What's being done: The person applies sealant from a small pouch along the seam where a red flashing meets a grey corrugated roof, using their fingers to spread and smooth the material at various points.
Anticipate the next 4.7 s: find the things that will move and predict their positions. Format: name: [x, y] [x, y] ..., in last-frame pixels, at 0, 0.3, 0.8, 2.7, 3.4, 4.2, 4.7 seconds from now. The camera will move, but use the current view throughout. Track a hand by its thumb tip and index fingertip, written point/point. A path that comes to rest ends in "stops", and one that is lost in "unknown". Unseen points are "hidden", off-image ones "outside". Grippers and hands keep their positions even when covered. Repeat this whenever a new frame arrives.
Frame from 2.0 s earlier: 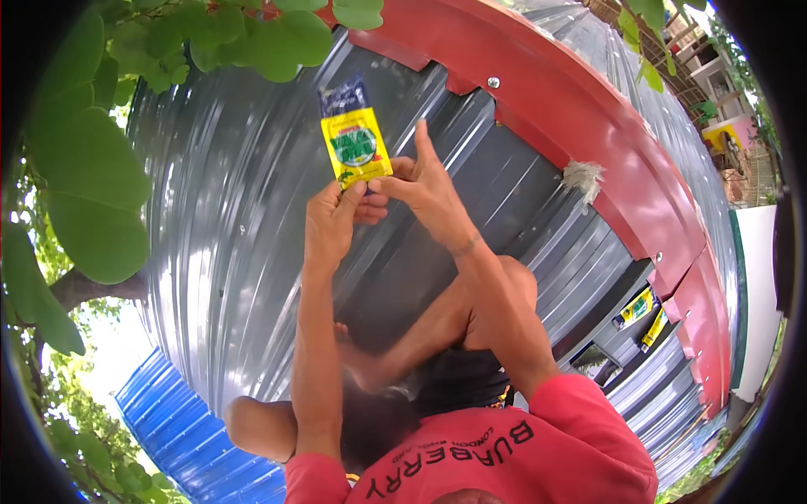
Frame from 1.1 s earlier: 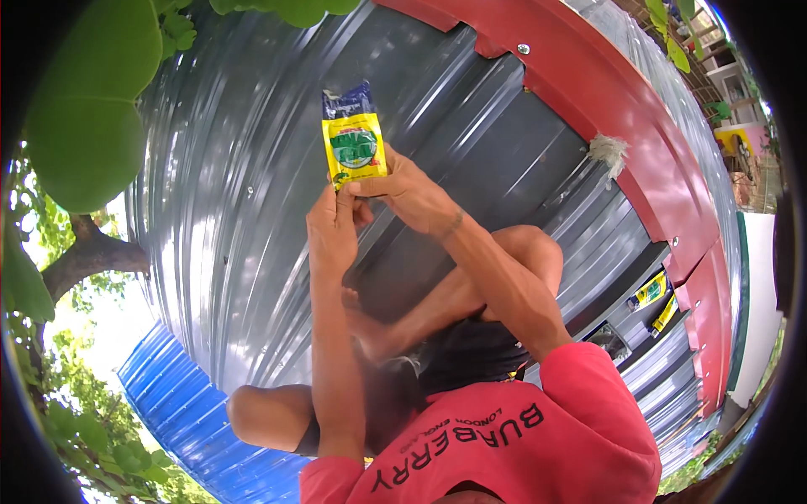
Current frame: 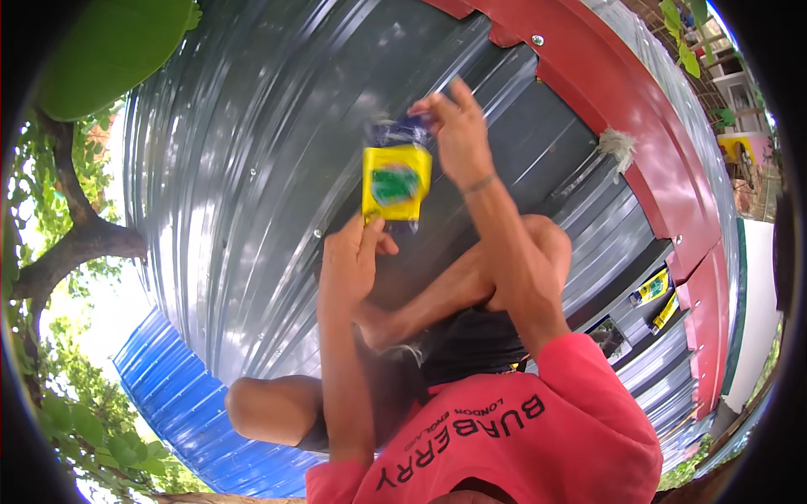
yellow and navy sealant pouch: [396, 174] [367, 195] [349, 168] [337, 122] [344, 130] [364, 161] [365, 165]
left hand: [376, 218]/[386, 222] [314, 189]/[331, 182] [347, 200]/[360, 214] [356, 173]/[360, 183] [359, 171]/[374, 187] [363, 208]/[372, 223] [363, 166]/[370, 166]
right hand: [414, 105]/[438, 82] [390, 136]/[393, 116] [357, 168]/[387, 128] [356, 156]/[390, 111] [354, 157]/[360, 113] [368, 136]/[411, 92] [382, 138]/[429, 69]

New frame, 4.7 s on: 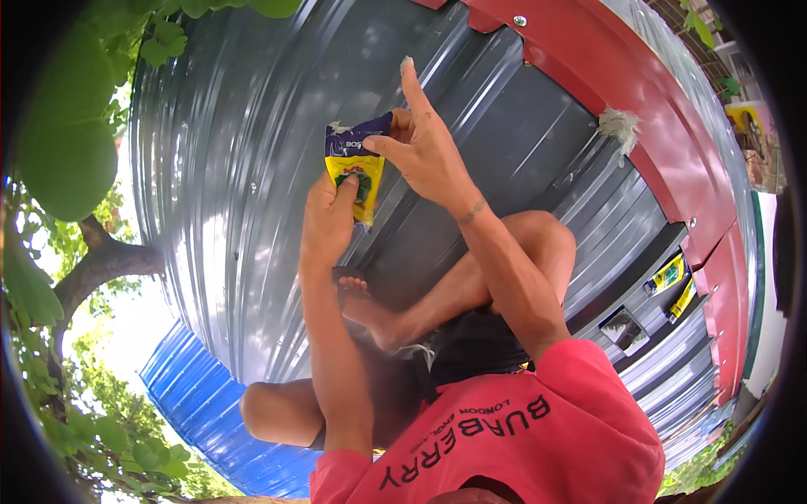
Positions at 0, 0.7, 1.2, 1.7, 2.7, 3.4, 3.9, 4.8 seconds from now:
yellow and navy sealant pouch: [357, 170] [379, 135] [429, 106] [434, 108] [403, 140] [394, 141] [394, 152] [396, 155]
left hand: [356, 171]/[365, 170] [367, 128]/[369, 129] [420, 91]/[419, 101] [422, 93]/[419, 99] [392, 132]/[394, 127] [382, 131]/[385, 126] [381, 140]/[384, 136] [383, 144]/[386, 140]
right hand: [371, 141]/[413, 65] [408, 121]/[440, 61] [483, 79]/[463, 67] [466, 84]/[440, 80] [544, 30]/[516, 13] [548, 36]/[533, 17] [538, 39]/[515, 16] [538, 44]/[523, 11]

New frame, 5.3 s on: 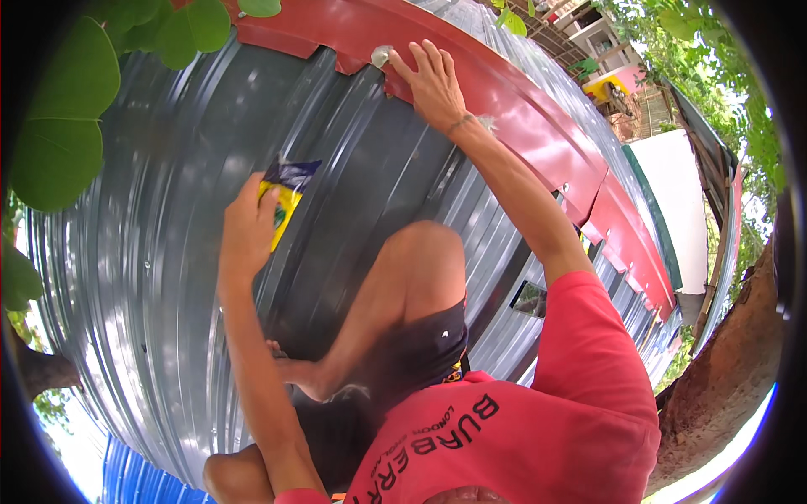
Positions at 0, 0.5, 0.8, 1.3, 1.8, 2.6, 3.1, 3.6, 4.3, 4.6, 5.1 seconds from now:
yellow and navy sealant pouch: [285, 199] [354, 153] [353, 155] [353, 160] [353, 162] [327, 165] [307, 155] [290, 172] [262, 191] [250, 225] [234, 255]
left hand: [276, 186]/[276, 180] [349, 138]/[343, 131] [347, 139]/[337, 133] [348, 143]/[339, 137] [348, 144]/[338, 136] [289, 161]/[287, 150] [139, 415]/[99, 301] [193, 201]/[217, 149] [177, 196]/[186, 176] [244, 235]/[248, 222] [221, 254]/[235, 253]
right hand: [417, 82]/[393, 57] [411, 87]/[390, 59] [391, 81]/[378, 54] [407, 83]/[389, 55] [399, 84]/[386, 54] [383, 106]/[377, 77] [306, 175]/[309, 119] [312, 181]/[332, 124] [285, 205]/[303, 141] [278, 239]/[290, 162] [282, 215]/[285, 149]

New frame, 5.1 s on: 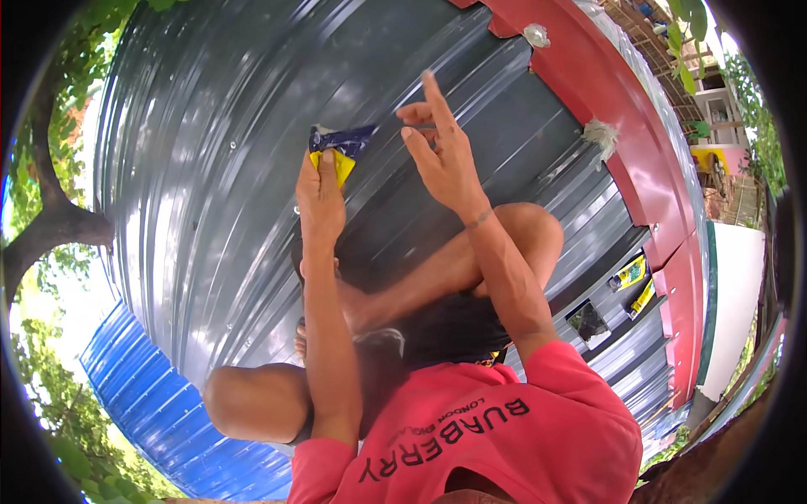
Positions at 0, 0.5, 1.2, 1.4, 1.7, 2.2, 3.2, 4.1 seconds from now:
yellow and navy sealant pouch: [339, 155] [366, 165] [373, 165] [374, 166] [373, 162] [372, 165] [427, 145] [427, 145]
left hand: [328, 148]/[340, 154] [350, 153]/[352, 165] [357, 152]/[358, 155] [358, 151]/[360, 154] [356, 150]/[355, 153] [361, 149]/[369, 156] [410, 130]/[415, 130] [411, 131]/[414, 129]
right hand: [409, 132]/[433, 75] [394, 149]/[374, 131] [394, 143]/[372, 136] [394, 144]/[374, 139] [396, 146]/[376, 139] [586, 44]/[570, 20] [552, 79]/[535, 51] [568, 77]/[538, 52]

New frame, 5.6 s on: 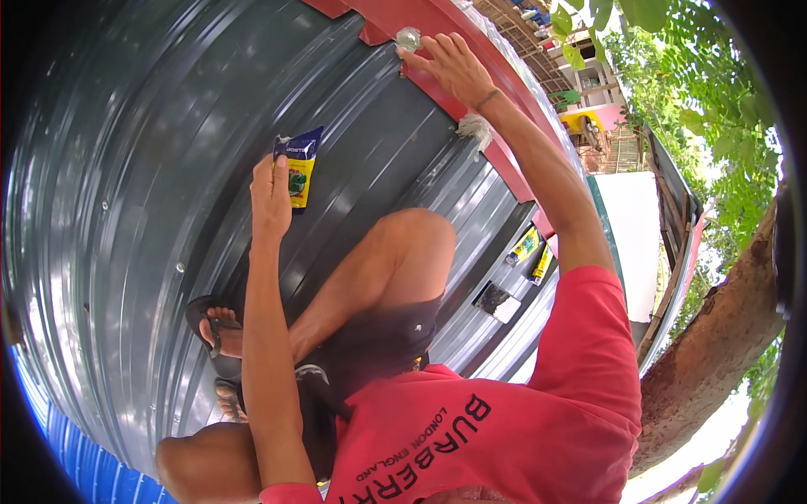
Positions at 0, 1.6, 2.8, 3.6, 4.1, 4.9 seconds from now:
yellow and navy sealant pouch: [299, 171] [296, 173] [294, 173] [242, 202] [236, 200] [221, 226]
left hand: [281, 157]/[283, 155] [280, 160]/[281, 155] [278, 159]/[278, 155] [228, 193]/[238, 182] [237, 209]/[245, 202] [215, 217]/[219, 210]
right hand: [440, 61]/[400, 48] [428, 78]/[406, 53] [420, 96]/[400, 69] [458, 108]/[461, 67] [271, 127]/[271, 66] [231, 194]/[231, 141]

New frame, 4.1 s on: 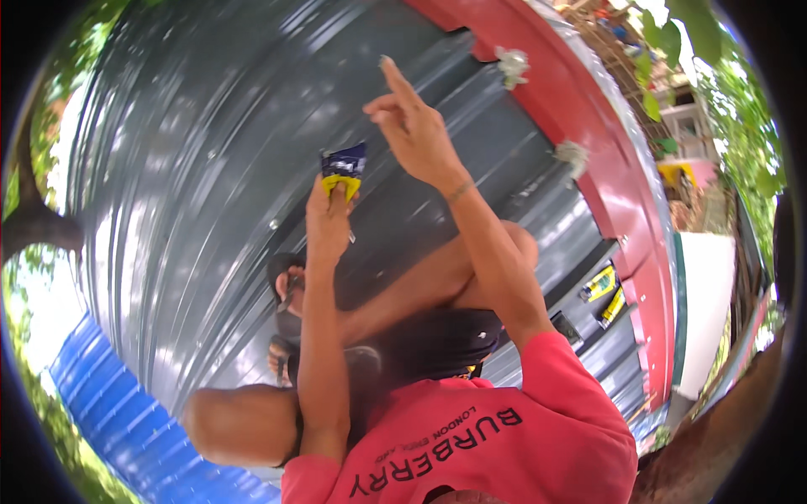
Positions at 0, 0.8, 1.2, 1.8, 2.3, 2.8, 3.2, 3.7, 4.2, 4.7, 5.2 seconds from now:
yellow and navy sealant pouch: [342, 176] [324, 195] [334, 193] [330, 190] [335, 164] [331, 174] [336, 183] [338, 190] [343, 194] [334, 195] [464, 125]
left hand: [341, 184]/[350, 180] [319, 186]/[324, 182] [321, 178]/[305, 163] [556, 307]/[573, 293] [279, 149]/[278, 135] [324, 161]/[324, 165] [328, 172]/[325, 178] [321, 171]/[323, 182] [329, 173]/[324, 189] [324, 184]/[324, 179] [455, 110]/[453, 100]
right hand: [386, 118]/[390, 64] [339, 168]/[346, 124] [344, 165]/[365, 111] [340, 165]/[367, 106] [356, 143]/[399, 85] [349, 167]/[385, 95] [361, 167]/[345, 144] [360, 172]/[340, 158] [360, 171]/[343, 167] [546, 35]/[529, 16] [506, 67]/[484, 62]

